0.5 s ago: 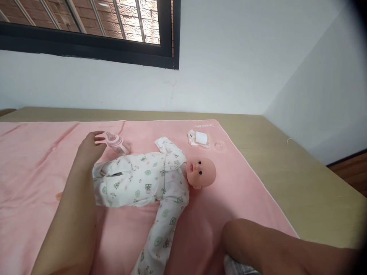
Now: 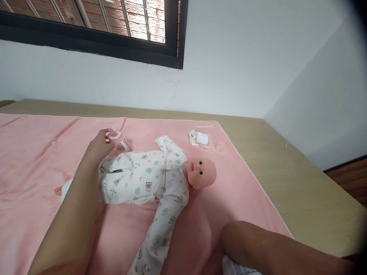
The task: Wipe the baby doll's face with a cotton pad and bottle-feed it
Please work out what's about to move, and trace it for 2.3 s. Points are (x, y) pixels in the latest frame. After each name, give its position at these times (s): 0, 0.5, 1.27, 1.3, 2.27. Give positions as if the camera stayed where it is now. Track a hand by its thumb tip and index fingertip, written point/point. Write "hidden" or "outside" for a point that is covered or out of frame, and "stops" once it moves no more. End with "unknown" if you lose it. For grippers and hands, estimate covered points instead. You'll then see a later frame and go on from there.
pink baby bottle: (119, 140) (119, 140) (116, 134) (115, 133) (159, 150)
clear bottle cap: (220, 146) (220, 146) (220, 147) (220, 147) (175, 138)
left hand: (115, 144)/(112, 131) (124, 146)/(113, 133) (123, 135)/(110, 127) (123, 133)/(110, 125) (167, 157)/(158, 125)

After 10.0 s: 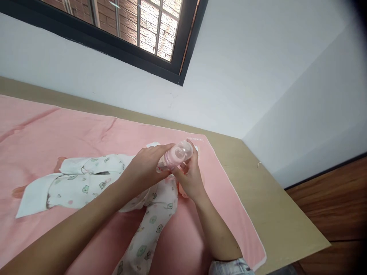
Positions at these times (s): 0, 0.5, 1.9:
pink baby bottle: (170, 159) (154, 142) (114, 142)
clear bottle cap: (185, 150) (213, 144) (210, 161)
left hand: (171, 167)/(179, 151) (154, 149)/(155, 132) (120, 149)/(104, 130)
right hand: (168, 168)/(187, 140) (204, 145)/(220, 135) (208, 158)/(213, 156)

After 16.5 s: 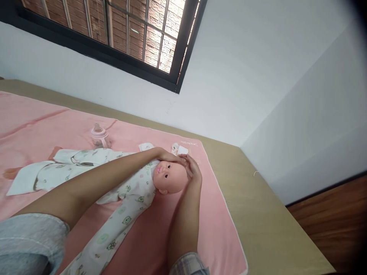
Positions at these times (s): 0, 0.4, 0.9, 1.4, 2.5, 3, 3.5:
white cotton pad: (183, 150) (183, 150) (183, 150) (185, 156) (159, 157) (157, 175) (160, 177)
left hand: (186, 163)/(184, 170) (188, 168)/(185, 174) (185, 154)/(181, 157) (173, 155)/(176, 148) (153, 155)/(155, 155) (158, 172)/(156, 175) (160, 174)/(160, 176)
right hand: (185, 154)/(181, 156) (189, 157)/(185, 156) (192, 154)/(188, 153) (192, 152)/(190, 153) (163, 154)/(165, 138) (179, 156)/(179, 154) (178, 155)/(179, 156)

